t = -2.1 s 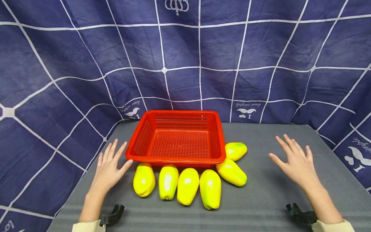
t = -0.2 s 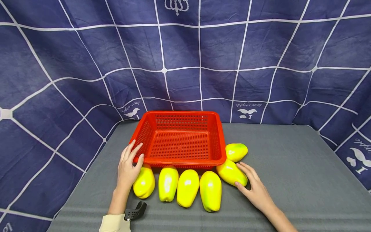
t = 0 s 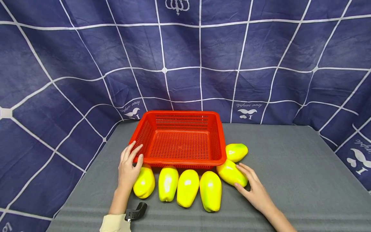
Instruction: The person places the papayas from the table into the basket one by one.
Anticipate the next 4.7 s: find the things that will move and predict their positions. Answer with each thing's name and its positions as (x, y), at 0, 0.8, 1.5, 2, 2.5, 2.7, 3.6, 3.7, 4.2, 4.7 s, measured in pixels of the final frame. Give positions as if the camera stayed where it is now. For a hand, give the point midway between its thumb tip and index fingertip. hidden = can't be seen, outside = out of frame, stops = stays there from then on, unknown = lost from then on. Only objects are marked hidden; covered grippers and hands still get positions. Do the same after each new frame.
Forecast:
yellow papaya: (232, 173) (232, 173) (247, 169) (237, 153) (219, 142) (211, 140) (207, 154) stops
left hand: (138, 152) (136, 155) (136, 156) (141, 161) stops
right hand: (234, 177) (235, 177) (250, 174) (243, 159) (223, 146) (213, 143) (203, 150) (205, 149) (218, 176) (212, 201)

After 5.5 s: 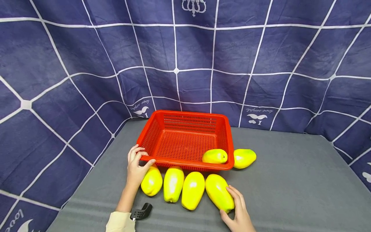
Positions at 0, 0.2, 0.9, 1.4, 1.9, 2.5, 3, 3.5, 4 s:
yellow papaya: (220, 193) (220, 193) (228, 188) (220, 166) (199, 144) (194, 153) stops
right hand: (222, 201) (223, 201) (233, 199) (227, 178) (201, 152) (190, 153) (188, 157) (197, 157) (224, 153)

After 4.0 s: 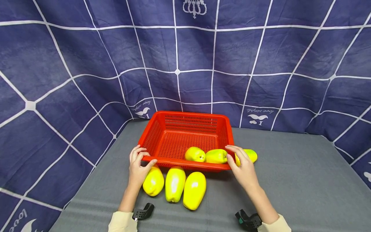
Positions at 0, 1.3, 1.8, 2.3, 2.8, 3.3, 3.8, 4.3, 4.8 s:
yellow papaya: (245, 158) (246, 157) (248, 156) (258, 150) (258, 142) (236, 145) (194, 148) (174, 148) (175, 154)
right hand: (225, 153) (248, 160) (252, 158) (262, 150) (264, 144) (242, 150) (194, 153) (167, 151) (168, 152)

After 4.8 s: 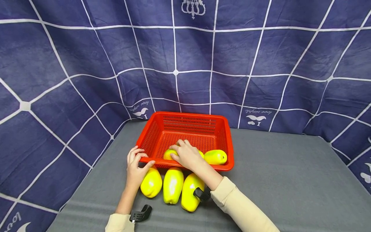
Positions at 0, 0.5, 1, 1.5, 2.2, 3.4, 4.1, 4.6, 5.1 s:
yellow papaya: (192, 191) (192, 191) (192, 191) (192, 191) (197, 189) (194, 191) (196, 187) (188, 162) (166, 142)
right hand: (166, 153) (169, 153) (181, 158) (186, 182) (189, 195) (189, 199) (193, 195) (187, 169) (162, 145)

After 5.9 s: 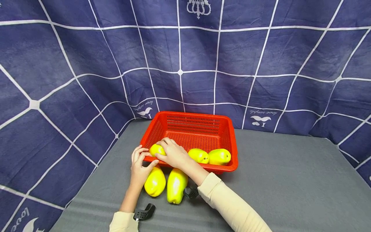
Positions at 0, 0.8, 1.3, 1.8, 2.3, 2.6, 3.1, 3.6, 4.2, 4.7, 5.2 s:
yellow papaya: (177, 186) (177, 186) (177, 186) (177, 186) (177, 186) (177, 186) (178, 187) (174, 196) (188, 175) (216, 146) (218, 133)
right hand: (152, 150) (151, 152) (150, 152) (160, 176) (164, 196) (165, 198) (169, 199) (166, 210) (184, 190) (214, 154) (215, 139)

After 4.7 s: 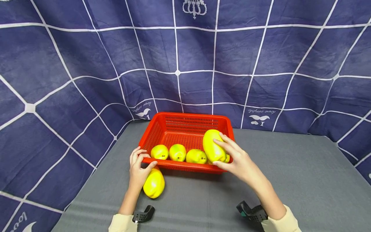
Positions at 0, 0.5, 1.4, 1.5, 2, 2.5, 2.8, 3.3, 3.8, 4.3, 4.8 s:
yellow papaya: (214, 146) (217, 133) (214, 144) stops
right hand: (213, 154) (213, 139) (212, 144) (212, 143) (221, 142) (217, 150) (193, 166) (160, 188) (149, 187) (145, 187) (150, 192)

